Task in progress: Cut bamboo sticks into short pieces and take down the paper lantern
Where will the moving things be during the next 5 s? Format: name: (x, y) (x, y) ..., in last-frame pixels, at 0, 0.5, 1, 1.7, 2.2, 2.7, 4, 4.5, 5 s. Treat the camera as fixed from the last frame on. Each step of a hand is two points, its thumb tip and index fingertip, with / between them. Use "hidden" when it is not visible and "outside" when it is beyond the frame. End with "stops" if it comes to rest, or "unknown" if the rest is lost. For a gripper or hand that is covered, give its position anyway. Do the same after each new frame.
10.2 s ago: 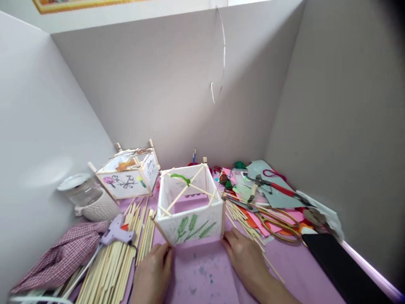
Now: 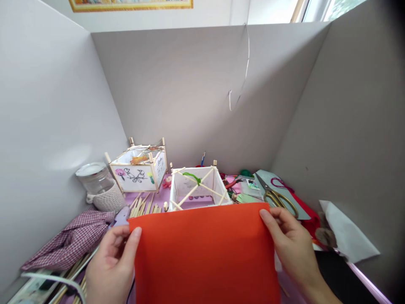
red-orange paper sheet: (206, 257) (209, 254) (218, 258) (218, 272) (213, 283) (224, 280) stops
left hand: (141, 230)/(133, 230) (140, 234)/(131, 234) (145, 240)/(140, 237) (149, 249)/(145, 249) (162, 251)/(161, 251) (182, 247)/(190, 243) (208, 210)/(214, 213) (216, 208)/(218, 195) (208, 211)/(217, 202)
right hand: (262, 212)/(262, 218) (260, 211)/(262, 214) (267, 216)/(267, 219) (270, 258)/(268, 268) (275, 256)/(273, 260) (272, 230)/(264, 228) (223, 202)/(220, 209) (229, 198)/(220, 205) (233, 199)/(225, 207)

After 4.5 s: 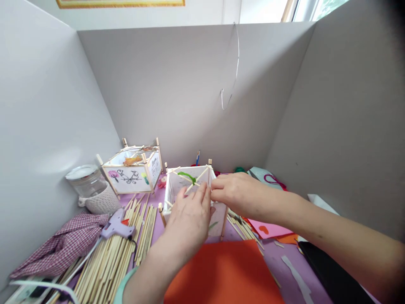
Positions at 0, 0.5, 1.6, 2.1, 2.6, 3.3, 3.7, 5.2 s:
red-orange paper sheet: (225, 274) (225, 274) (225, 274) (225, 274) (225, 274) (225, 274) (225, 274) (215, 287)
left hand: (209, 205)/(211, 192) (202, 209)/(210, 199) (214, 207)/(222, 199) (153, 210)/(157, 209) (167, 209)/(165, 209) (169, 213)/(162, 184) (169, 213)/(163, 183) (161, 243)/(156, 255)
right hand: (222, 196)/(213, 202) (225, 196)/(218, 204) (245, 209)/(238, 212) (239, 227)/(229, 231) (177, 199)/(173, 205) (171, 207)/(175, 210) (173, 207)/(175, 211) (252, 248)/(258, 261)

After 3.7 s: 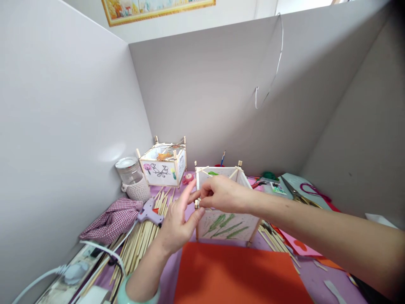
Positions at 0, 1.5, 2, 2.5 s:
red-orange paper sheet: (240, 275) (249, 291) (269, 274) (267, 260)
left hand: (203, 208)/(196, 179) (195, 235)/(189, 245) (201, 225)/(198, 237) (198, 226)/(196, 231)
right hand: (205, 203)/(208, 207) (293, 261)/(299, 277) unknown

